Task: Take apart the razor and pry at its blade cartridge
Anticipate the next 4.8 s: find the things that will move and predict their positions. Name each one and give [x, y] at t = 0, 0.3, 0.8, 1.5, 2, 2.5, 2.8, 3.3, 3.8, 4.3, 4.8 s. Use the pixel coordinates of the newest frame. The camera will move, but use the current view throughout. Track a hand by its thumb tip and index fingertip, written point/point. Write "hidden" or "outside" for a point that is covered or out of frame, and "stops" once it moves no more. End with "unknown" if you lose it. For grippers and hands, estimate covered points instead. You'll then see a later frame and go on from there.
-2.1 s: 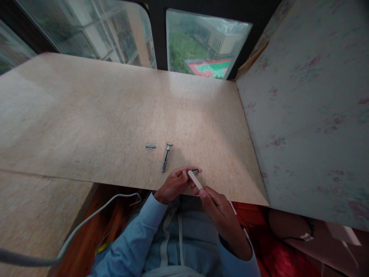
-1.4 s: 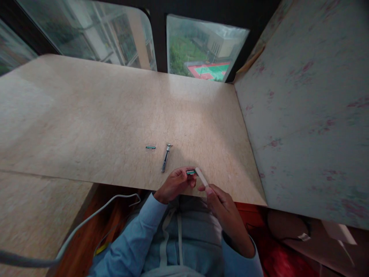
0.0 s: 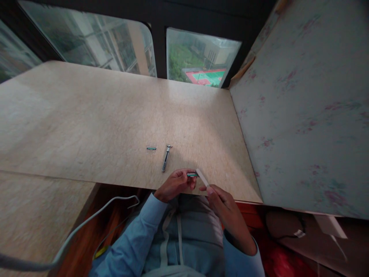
white toothbrush with dark bristles: [207, 185] [207, 185] [203, 188] [205, 188] [207, 188] [199, 188] [205, 185] [214, 174] [229, 170] [237, 164] [234, 166]
razor cartridge with green strip: [192, 175] [193, 175] [192, 177] [193, 178] [193, 175] [193, 173] [192, 173] [188, 166] stops
left hand: [188, 175]/[197, 175] [189, 175]/[197, 175] [190, 178]/[198, 177] [189, 179]/[199, 178] [189, 176]/[197, 175] [189, 174]/[197, 175] [188, 173]/[197, 174] [184, 163]/[194, 167] [184, 163]/[193, 167] stops
right hand: [207, 189]/[198, 193] [208, 188]/[199, 193] [204, 191]/[195, 195] [206, 191]/[197, 194] [208, 191]/[198, 193] [202, 190]/[192, 191] [207, 186]/[198, 187] [216, 180]/[210, 174] [229, 174]/[225, 169] [237, 167]/[234, 167] [235, 165]/[231, 165]

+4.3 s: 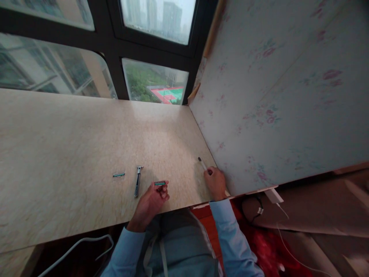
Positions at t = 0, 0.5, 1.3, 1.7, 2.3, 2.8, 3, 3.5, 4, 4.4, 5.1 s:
razor cartridge with green strip: [160, 183] [160, 183] [161, 184] [164, 185] [168, 187] [170, 186] [170, 187] [193, 175] [211, 168] stops
left hand: [157, 180]/[166, 183] [157, 180]/[165, 183] [157, 183]/[167, 182] [160, 187]/[168, 181] [165, 191]/[168, 181] [167, 190]/[170, 182] [168, 191]/[172, 183] [165, 187]/[170, 181] [163, 186]/[168, 181] [162, 185]/[168, 181] [160, 184]/[166, 180]
right hand: [207, 171]/[205, 172] [204, 170]/[202, 171] [204, 174]/[203, 173] [203, 176]/[203, 172] [166, 195]/[167, 185] [168, 193]/[168, 183] [170, 193]/[169, 184] [194, 181]/[193, 172] [213, 172]/[209, 167] [214, 173]/[210, 172] [217, 172]/[210, 167]

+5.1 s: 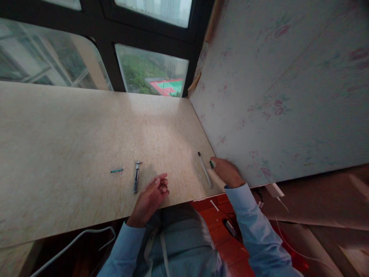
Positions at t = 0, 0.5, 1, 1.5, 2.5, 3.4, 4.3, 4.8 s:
razor cartridge with green strip: [117, 171] [117, 171] [117, 171] [117, 172] [114, 174] [122, 166] [161, 157] [166, 155]
chrome and black razor handle: [137, 177] [137, 177] [137, 177] [137, 177] [137, 177] [137, 177] [142, 170] [147, 174]
left hand: [159, 180]/[165, 176] [150, 189]/[157, 182] [116, 175]/[112, 168] [117, 174]/[121, 170] [120, 177]/[118, 171] [123, 180]/[117, 167] [143, 171]/[141, 166] [153, 162]/[153, 161]
right hand: [217, 166]/[210, 162] [179, 182]/[177, 183] [175, 180]/[175, 180] [175, 179]/[175, 180] [119, 176]/[124, 175] [125, 166]/[125, 168] [162, 157]/[163, 159] [168, 155]/[168, 157]

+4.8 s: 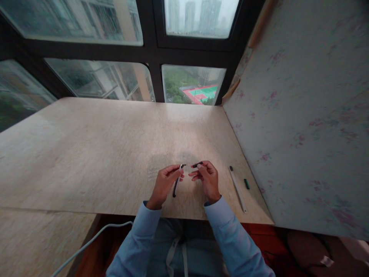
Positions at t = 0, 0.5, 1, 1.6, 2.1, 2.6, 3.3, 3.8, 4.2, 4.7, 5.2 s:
chrome and black razor handle: [177, 179] [189, 180] [188, 179] [186, 174] stops
left hand: [183, 170]/[183, 168] [192, 171]/[192, 168] [191, 171]/[191, 167] [190, 175]/[188, 168] [187, 176]/[187, 169] [189, 176]/[189, 171] [192, 176]/[192, 170] stops
right hand: [198, 164]/[198, 166] [195, 168]/[194, 163] [193, 168]/[193, 164] [199, 171]/[199, 162] [196, 173]/[198, 161] [200, 171]/[198, 162] [200, 171]/[197, 163] [200, 171]/[197, 163] [199, 171]/[197, 163] stops

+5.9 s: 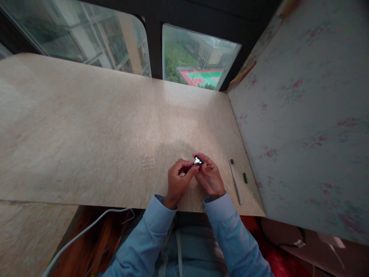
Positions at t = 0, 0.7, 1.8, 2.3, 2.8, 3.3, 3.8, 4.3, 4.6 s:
razor cartridge with green strip: [199, 159] [202, 160] [201, 159] [205, 162] [205, 162] [213, 159] [226, 175] [231, 173] [226, 166]
chrome and black razor handle: [189, 168] [191, 169] [196, 172] [197, 175] [201, 179] [209, 176] [223, 194] [230, 190] [229, 184]
left hand: [197, 167]/[194, 164] [199, 168]/[198, 165] [198, 163]/[200, 172] [201, 165]/[203, 173] [206, 164]/[208, 172] [214, 174]/[212, 166] [234, 197]/[226, 190] [236, 187]/[230, 184] [233, 180]/[228, 176]
right hand: [202, 164]/[200, 155] [206, 165]/[203, 154] [211, 167]/[204, 160] [217, 188]/[212, 184] [219, 189]/[215, 185] [220, 190]/[215, 186] [242, 194]/[235, 185] [234, 201]/[233, 192] [230, 192]/[226, 185]

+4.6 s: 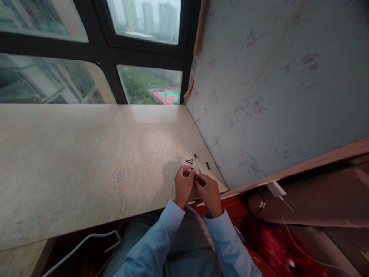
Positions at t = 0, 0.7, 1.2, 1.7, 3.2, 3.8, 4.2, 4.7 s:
clear plastic cartridge cover: [120, 177] [120, 177] [120, 178] [121, 179] [217, 182] [210, 179] stops
left hand: [195, 170]/[191, 168] [193, 173]/[193, 170] [133, 177]/[131, 169] [125, 182]/[119, 166] [218, 182]/[217, 174] [141, 182]/[136, 192] [123, 183]/[114, 197] [124, 184]/[116, 198]
right hand: [194, 180]/[191, 176] [195, 176]/[191, 176] [197, 175]/[198, 174] [211, 170]/[209, 163] [224, 190]/[219, 183] [176, 186]/[187, 198] [156, 182]/[162, 196] [155, 184]/[160, 198]

